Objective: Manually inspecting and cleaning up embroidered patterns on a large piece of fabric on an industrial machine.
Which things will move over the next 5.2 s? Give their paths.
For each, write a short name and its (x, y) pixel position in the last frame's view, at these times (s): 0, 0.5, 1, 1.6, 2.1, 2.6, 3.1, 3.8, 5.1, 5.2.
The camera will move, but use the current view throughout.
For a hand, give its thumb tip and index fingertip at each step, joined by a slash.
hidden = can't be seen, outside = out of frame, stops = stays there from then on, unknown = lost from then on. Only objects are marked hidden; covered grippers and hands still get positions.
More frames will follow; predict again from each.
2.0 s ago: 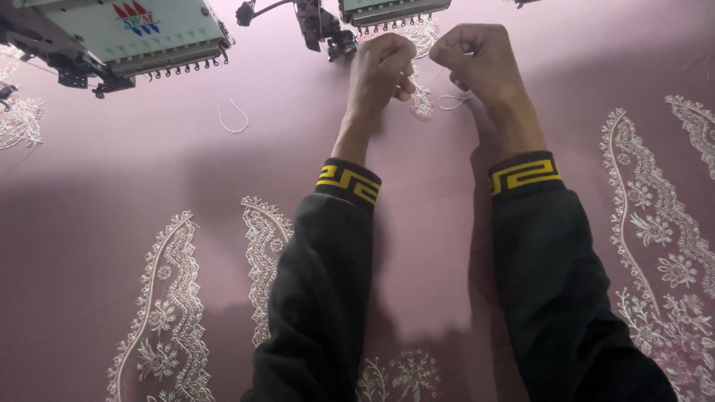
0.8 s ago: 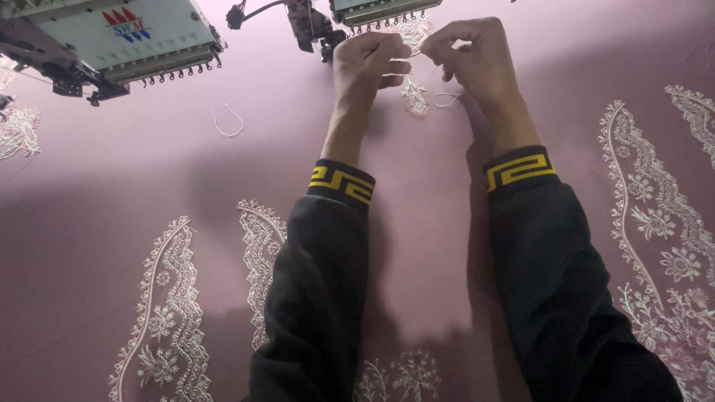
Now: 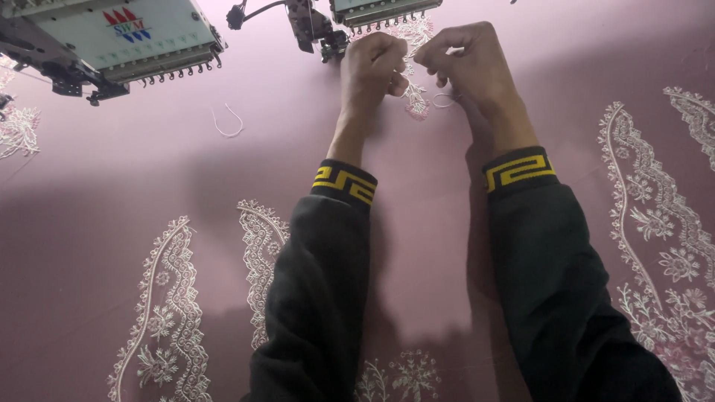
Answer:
white embroidery thread: (410, 59) (407, 59) (410, 57) (413, 58) (410, 61) (409, 60) (403, 47) stops
left hand: (403, 46)/(404, 62) (387, 40)/(385, 66) (386, 46)/(394, 54) (407, 42)/(405, 59) (398, 47)/(388, 69) (387, 45)/(385, 68) (382, 54)/(393, 49) (389, 56)/(399, 68) (388, 57)/(397, 73) (388, 58)/(392, 74)
right hand: (420, 56)/(417, 64) (417, 52)/(420, 63) (417, 55)/(420, 65) (420, 54)/(421, 65) (421, 63)/(416, 66) (418, 60)/(417, 65) (420, 45)/(418, 45) (414, 39)/(412, 47) stops

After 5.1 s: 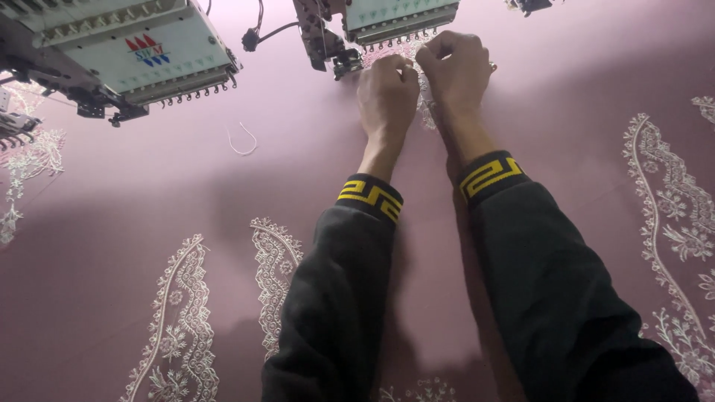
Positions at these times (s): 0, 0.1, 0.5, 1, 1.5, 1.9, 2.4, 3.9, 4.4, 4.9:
white embroidery thread: (416, 61) (416, 61) (415, 62) (415, 60) (415, 53) (417, 48) (418, 47) (420, 49) (425, 44) (414, 48)
left hand: (400, 72)/(409, 88) (400, 73)/(404, 89) (400, 73)/(405, 90) (402, 72)/(409, 84) (406, 66)/(408, 32) (410, 63)/(410, 35) (397, 55)/(403, 53) (408, 57)/(407, 41) (398, 59)/(408, 38) (403, 50)/(407, 45)
right hand: (428, 56)/(425, 63) (429, 56)/(424, 63) (429, 58)/(424, 60) (427, 54)/(423, 57) (429, 50)/(426, 52) (426, 47)/(424, 56) (429, 44)/(421, 43) (437, 55)/(425, 35) (448, 46)/(434, 43) (427, 70)/(435, 78)

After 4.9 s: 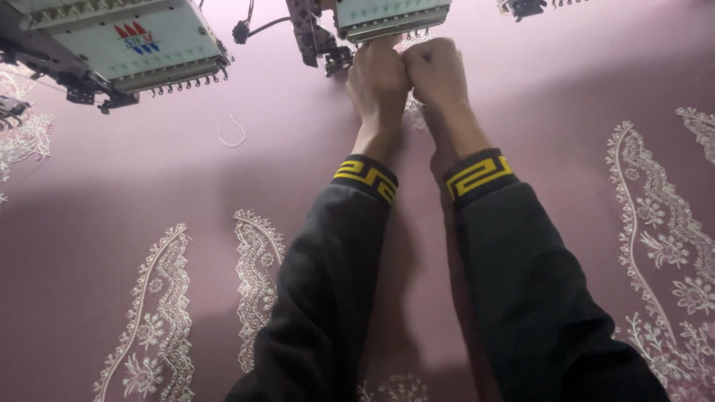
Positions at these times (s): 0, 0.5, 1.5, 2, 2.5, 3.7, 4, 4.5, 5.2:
white embroidery thread: (403, 47) (404, 51) (406, 53) (412, 75) (414, 77) (415, 78) (414, 76) stops
left hand: (392, 49)/(398, 44) (386, 59)/(399, 54) (393, 48)/(416, 60) (388, 52)/(405, 65) (393, 63)/(408, 48) (397, 61)/(397, 60) (392, 62)/(401, 60) (392, 62)/(399, 58) (393, 51)/(395, 51)
right hand: (416, 70)/(423, 78) (415, 59)/(400, 45) (409, 60)/(398, 46) (404, 45)/(400, 58) (410, 57)/(406, 70) (422, 56)/(406, 53) (423, 53)/(408, 50) (416, 50)/(405, 51) (424, 59)/(405, 51)

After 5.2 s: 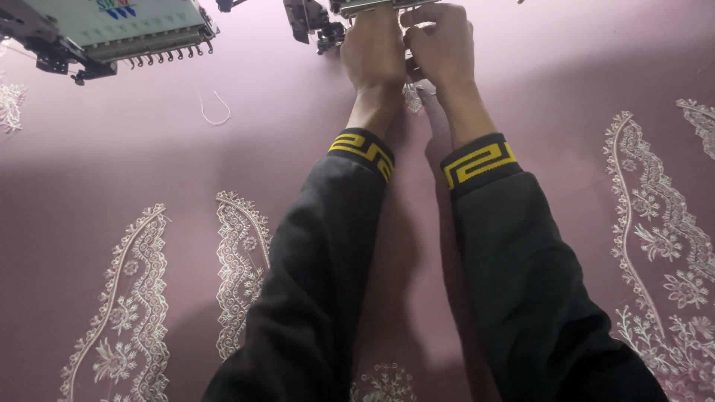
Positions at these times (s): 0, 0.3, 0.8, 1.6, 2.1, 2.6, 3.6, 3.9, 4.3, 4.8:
white embroidery thread: (407, 54) (408, 54) (404, 45) hidden hidden hidden (410, 61) (415, 69) (415, 85) (401, 79)
left hand: (388, 31)/(391, 31) (387, 38)/(388, 34) (378, 36)/(390, 34) (403, 63)/(404, 56) (403, 48)/(401, 45) (396, 22)/(397, 32) (396, 61)/(400, 84) (400, 80)/(393, 96) (417, 112)/(410, 120) (402, 57)/(402, 67)
right hand: (420, 39)/(401, 30) (423, 37)/(405, 27) (409, 33)/(405, 23) (412, 19)/(406, 27) (412, 32)/(401, 25) (428, 38)/(402, 23) (419, 39)/(409, 31) (432, 33)/(424, 19) (408, 37)/(412, 31) (410, 74)/(398, 75)

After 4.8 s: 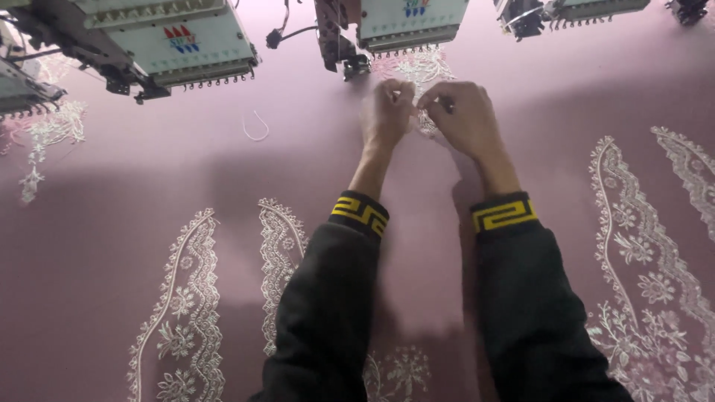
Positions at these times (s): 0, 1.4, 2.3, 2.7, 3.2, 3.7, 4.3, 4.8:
white embroidery thread: (416, 108) (443, 131) (441, 142) (440, 140) (417, 126) (438, 178) (421, 259) (420, 320)
left hand: (416, 89)/(416, 97) (445, 137)/(455, 132) (424, 131)/(434, 135) (417, 128)/(436, 127) (418, 150)/(413, 145) (431, 214)/(423, 195) (409, 298)/(409, 288) (406, 347)/(399, 333)
right hand: (425, 106)/(414, 106) (430, 85)/(423, 85) (429, 44)/(420, 49) (429, 53)/(420, 48) (444, 149)/(431, 104) (481, 277)/(482, 222) (443, 319)/(450, 309) (433, 386)/(443, 335)

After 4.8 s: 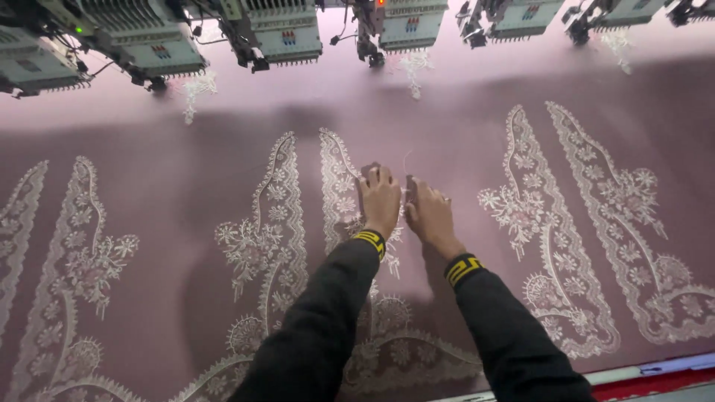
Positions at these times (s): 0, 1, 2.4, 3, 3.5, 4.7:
white embroidery thread: (403, 173) (398, 191) hidden hidden hidden hidden
left hand: (396, 187)/(393, 181) (380, 190)/(383, 181) (362, 392)/outside outside outside outside
right hand: (408, 203)/(414, 178) (408, 217)/(403, 201) outside outside outside outside

